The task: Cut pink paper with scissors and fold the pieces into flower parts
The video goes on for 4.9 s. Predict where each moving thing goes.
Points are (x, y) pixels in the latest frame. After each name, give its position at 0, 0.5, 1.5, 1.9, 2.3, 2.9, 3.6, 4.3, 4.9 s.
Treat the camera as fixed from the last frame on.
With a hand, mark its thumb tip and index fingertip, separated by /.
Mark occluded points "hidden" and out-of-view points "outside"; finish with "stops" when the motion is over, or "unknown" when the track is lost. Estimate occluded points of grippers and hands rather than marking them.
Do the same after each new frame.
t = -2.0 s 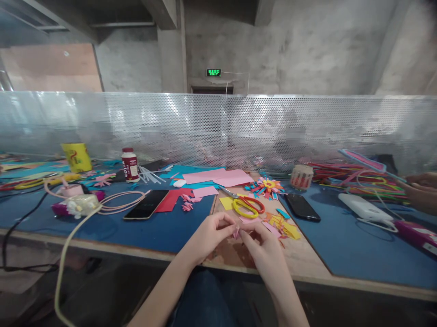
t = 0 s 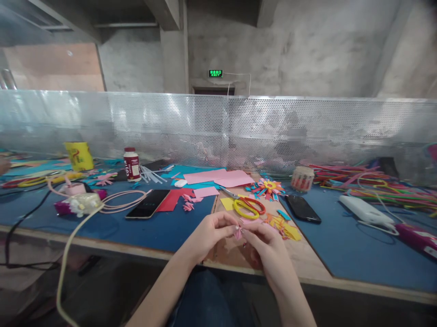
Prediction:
small folded pink paper piece: (238, 233) (237, 233) (237, 233) (238, 233) (239, 234) (240, 234) (242, 237) (241, 240) (241, 242)
right hand: (244, 229)/(240, 232) (244, 230)/(240, 231) (243, 231)/(240, 233) (243, 232)/(239, 233) (245, 230)/(240, 233) (244, 230)/(243, 232) (246, 234)/(245, 235) (246, 235)/(247, 237) (246, 236)/(248, 239)

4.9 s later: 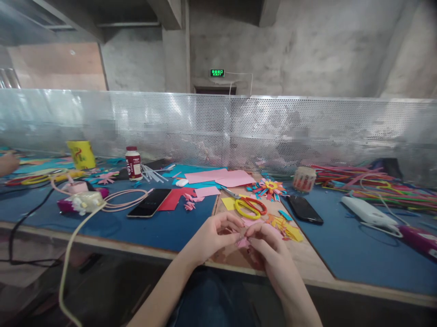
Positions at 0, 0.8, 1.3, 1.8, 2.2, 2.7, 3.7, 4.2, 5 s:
small folded pink paper piece: (243, 242) (241, 239) (239, 240) (238, 240) (237, 236) stops
left hand: (245, 237)/(243, 229) (241, 234)/(242, 227) (240, 236)/(242, 222) (240, 235)/(243, 222) (239, 230)/(239, 218) (239, 230)/(238, 219) (240, 229)/(239, 219) (240, 227)/(240, 222) (241, 227)/(240, 222)
right hand: (248, 236)/(250, 239) (246, 235)/(244, 235) (243, 238)/(241, 239) (243, 239)/(243, 243) (244, 237)/(241, 234) stops

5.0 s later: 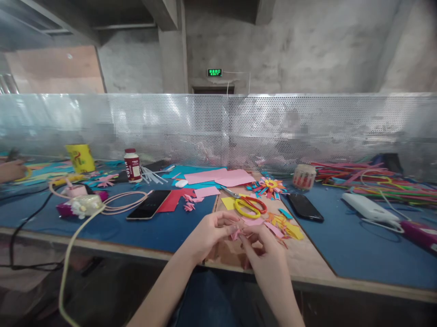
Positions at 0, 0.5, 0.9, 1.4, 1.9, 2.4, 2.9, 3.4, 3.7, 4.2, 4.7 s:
small folded pink paper piece: (236, 233) (236, 233) (237, 232) (241, 232) (242, 233) (242, 233) (241, 232) (241, 232) (242, 229) (242, 231) (235, 175)
left hand: (241, 227)/(240, 222) (240, 226)/(239, 221) (240, 225)/(239, 219) (239, 228)/(239, 219) (239, 229)/(239, 221) (240, 231)/(240, 222) (237, 230)/(239, 220) (238, 227)/(236, 218) (237, 226)/(238, 214) (241, 227)/(242, 218) (227, 163)/(234, 177)
right hand: (242, 237)/(241, 237) (243, 236)/(239, 236) (241, 232)/(241, 234) (237, 231)/(232, 233) (238, 233)/(235, 241) (237, 233)/(235, 243) (238, 233)/(237, 246) (237, 232)/(237, 245) (238, 229)/(235, 238) (247, 226)/(243, 235) (241, 173)/(242, 181)

